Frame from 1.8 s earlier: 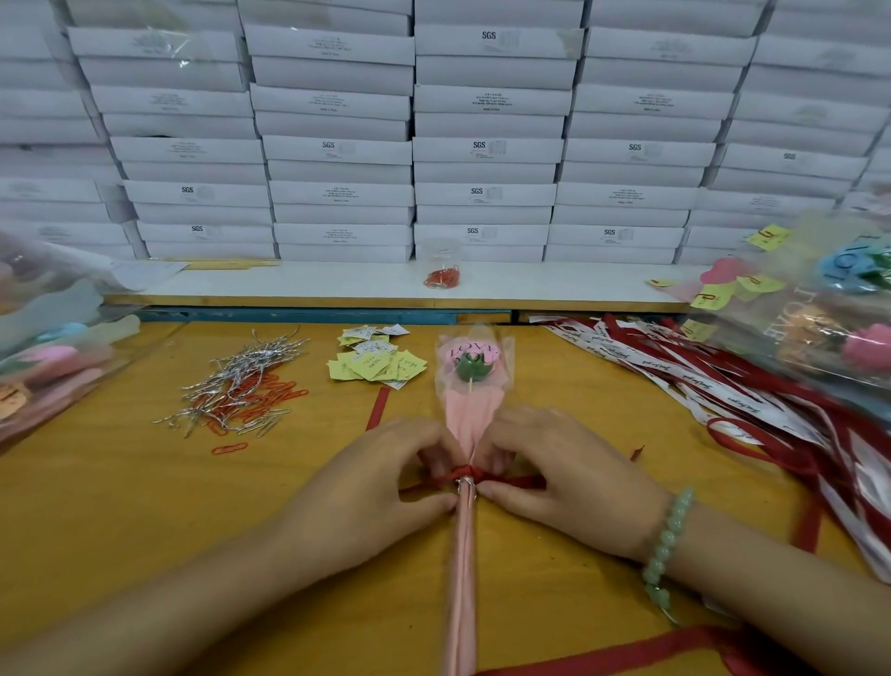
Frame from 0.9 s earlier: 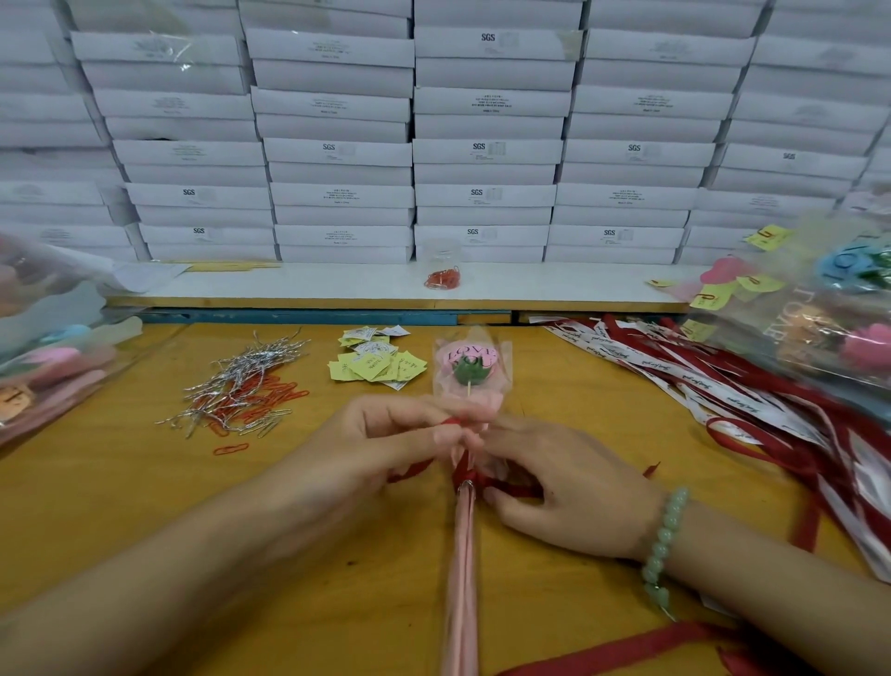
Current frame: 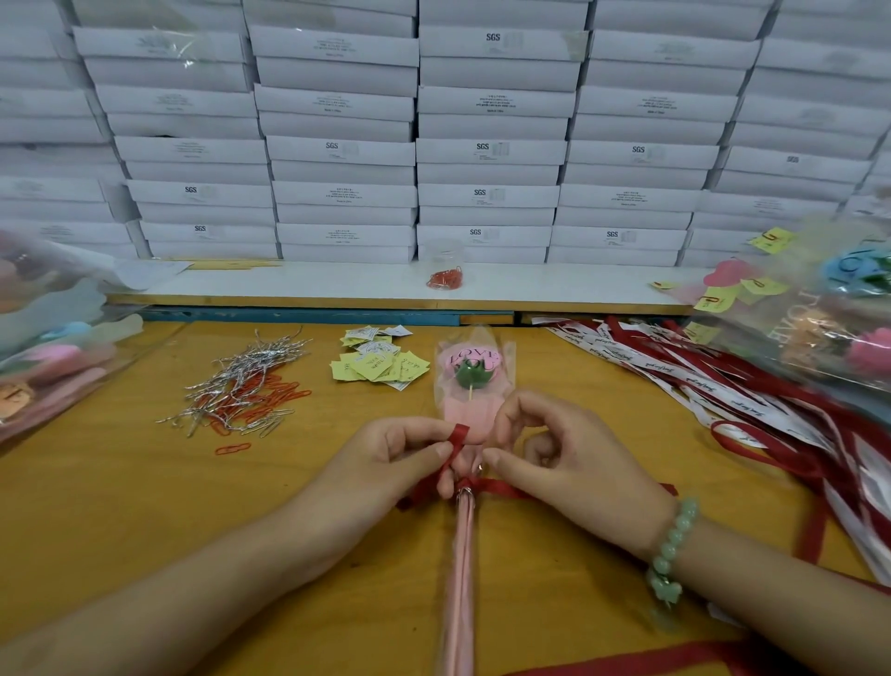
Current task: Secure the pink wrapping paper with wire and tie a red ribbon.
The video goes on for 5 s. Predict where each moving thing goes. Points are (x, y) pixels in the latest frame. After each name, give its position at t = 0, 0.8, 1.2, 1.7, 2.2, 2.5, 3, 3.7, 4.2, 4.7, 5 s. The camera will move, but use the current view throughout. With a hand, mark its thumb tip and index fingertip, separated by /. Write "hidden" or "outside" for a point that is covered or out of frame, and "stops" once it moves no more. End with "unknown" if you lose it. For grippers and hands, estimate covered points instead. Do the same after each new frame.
left hand: (456, 448)/(486, 444) (457, 454)/(486, 462) (457, 466)/(477, 490) (482, 461)/(491, 457) (479, 469)/(495, 468) (474, 470)/(484, 460) (484, 476)/(493, 463) (478, 460)/(489, 476) (470, 450)/(466, 453) (465, 461)/(465, 446) (470, 462)/(468, 444)
right hand: (480, 457)/(500, 448) (502, 393)/(482, 423) (514, 392)/(482, 417) (506, 406)/(461, 411) (508, 404)/(469, 415) (507, 416)/(475, 424) (495, 420)/(457, 424) (485, 435)/(467, 422) (470, 454)/(476, 458) (474, 443)/(482, 446) (460, 476)/(463, 476)

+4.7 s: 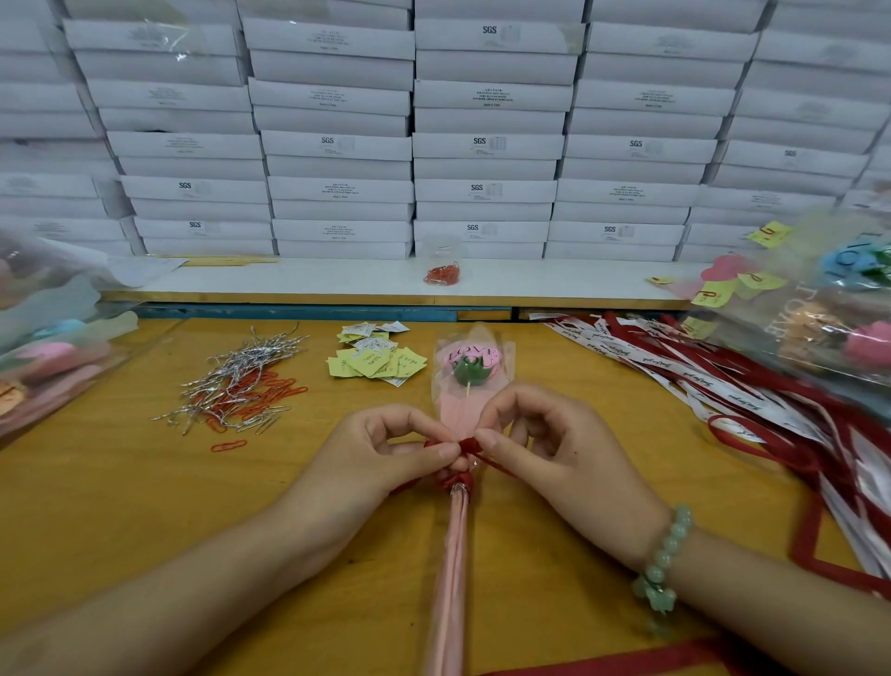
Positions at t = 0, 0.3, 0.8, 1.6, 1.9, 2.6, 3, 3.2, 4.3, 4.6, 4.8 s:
pink wrapped rose bouquet: (464, 436) (463, 438) (463, 437) (471, 438) (471, 438) (484, 438) (488, 435) (490, 436) (482, 438) (488, 450) (495, 481)
red ribbon: (464, 457) (454, 473) (470, 474) (477, 468) (475, 476) (487, 465) (489, 463) (491, 464) (483, 468) (491, 491) (502, 556)
left hand: (461, 456)/(462, 442) (467, 457)/(465, 440) (471, 472)/(479, 456) (465, 474)/(469, 460) (462, 478)/(467, 461) (471, 482)/(477, 445) (462, 479)/(479, 454) (460, 479)/(487, 445) (438, 492)/(501, 443) (456, 478)/(500, 478) (480, 480)/(500, 512)
right hand: (471, 438)/(478, 441) (456, 472)/(460, 472) (461, 475)/(473, 438) (479, 442)/(482, 445) (473, 460)/(482, 436) (495, 449)/(494, 436) (506, 449)/(502, 437) (504, 446)/(489, 437) (515, 424)/(498, 414) (517, 403)/(480, 417) (521, 397)/(487, 427)

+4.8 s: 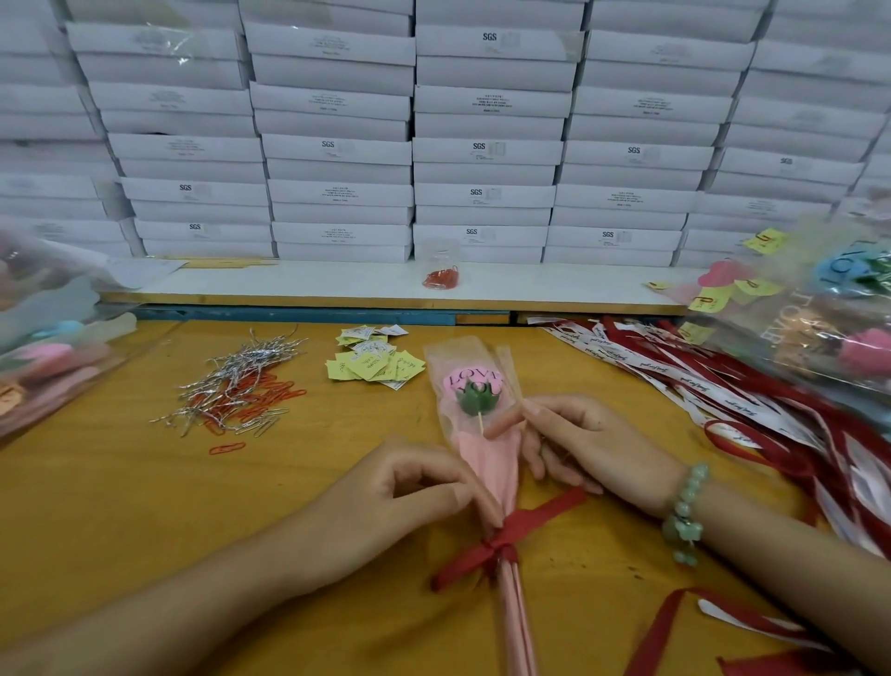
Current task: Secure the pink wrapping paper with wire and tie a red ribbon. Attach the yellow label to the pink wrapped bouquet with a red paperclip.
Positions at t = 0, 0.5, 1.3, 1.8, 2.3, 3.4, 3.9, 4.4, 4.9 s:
pink wrapped rose bouquet: (493, 485) (494, 503) (488, 504) (474, 591) (465, 583) (465, 583) (465, 583) (471, 582) (460, 597)
yellow paper label: hidden hidden (317, 367) (353, 352) (428, 401) (448, 412) (448, 415) (456, 398) (441, 426)
red paperclip: (227, 449) (227, 449) (227, 449) (227, 449) (227, 449) hidden hidden hidden (404, 411)
left hand: (478, 484)/(498, 516) (328, 382)/(333, 347) (305, 370)/(307, 364) (342, 364)/(345, 354) (429, 413)/(416, 420) unknown
right hand: (519, 401)/(485, 431) (517, 405)/(490, 455) (509, 416)/(494, 471) (498, 527)/(496, 601) (463, 399)/(457, 381) (446, 391)/(463, 408) (445, 393)/(461, 410) (460, 377)/(461, 405) (431, 408)/(432, 397)

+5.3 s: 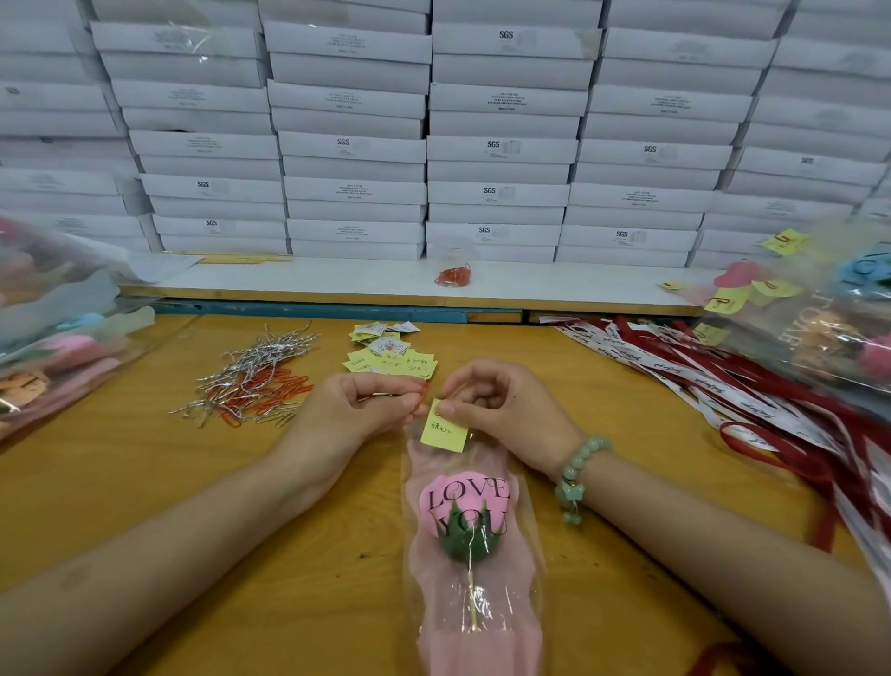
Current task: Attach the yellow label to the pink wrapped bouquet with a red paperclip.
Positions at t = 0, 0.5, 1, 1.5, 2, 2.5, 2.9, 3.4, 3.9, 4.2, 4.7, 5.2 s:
red paperclip: (420, 406) (439, 415) (446, 395) (462, 380) (465, 384) (468, 388) (471, 390) (456, 395) (440, 399) (443, 398) (442, 384) hidden
left hand: (419, 404)/(427, 392) (436, 417)/(440, 423) (431, 405)/(435, 415) (433, 421)/(433, 401) (429, 414)/(436, 405) (427, 414)/(439, 402) (427, 412)/(436, 400) (431, 412)/(439, 398) (431, 414)/(425, 405) stops
right hand: (434, 408)/(440, 400) (437, 398)/(437, 401) (444, 386)/(447, 396) (469, 365)/(482, 374) (443, 385)/(467, 384) (456, 377)/(440, 376) (461, 372)/(453, 366) (444, 386)/(445, 378) (438, 387)/(439, 381) (438, 384)/(435, 380) (443, 390)/(449, 379) (441, 384)/(438, 381)

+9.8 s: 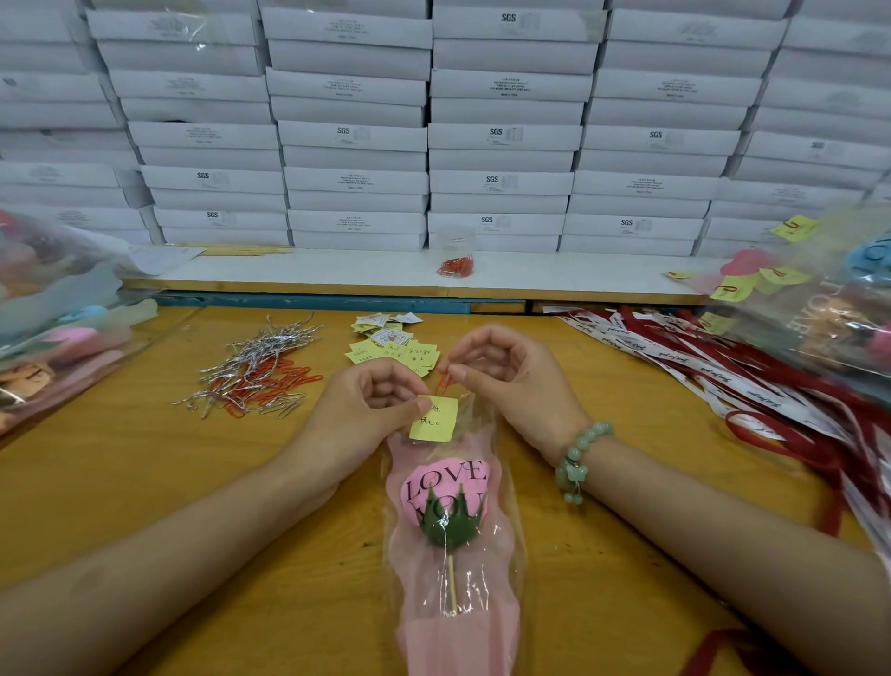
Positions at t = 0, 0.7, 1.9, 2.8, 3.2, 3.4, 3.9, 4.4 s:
pink wrapped rose bouquet: (452, 578) (453, 579) (448, 575) (489, 522) (475, 508) (464, 490) (478, 481) hidden
red ribbon: hidden hidden hidden hidden (519, 650) (504, 633) (532, 607) hidden
yellow paper label: (434, 418) (434, 419) (430, 420) (477, 358) (458, 354) (441, 341) (410, 332) hidden
red paperclip: (444, 379) (438, 387) (434, 397) (481, 350) (460, 351) (447, 336) hidden hidden
left hand: (431, 403)/(429, 396) (433, 404)/(430, 397) (430, 402)/(430, 391) (446, 399)/(438, 352) (460, 428)/(447, 354) (450, 413)/(450, 359) (425, 392)/(434, 360) unknown
right hand: (450, 372)/(450, 359) (442, 380)/(444, 368) (440, 388)/(435, 379) (484, 347)/(485, 332) (489, 326)/(495, 308) (498, 316)/(502, 305) (514, 539)/(497, 510) unknown

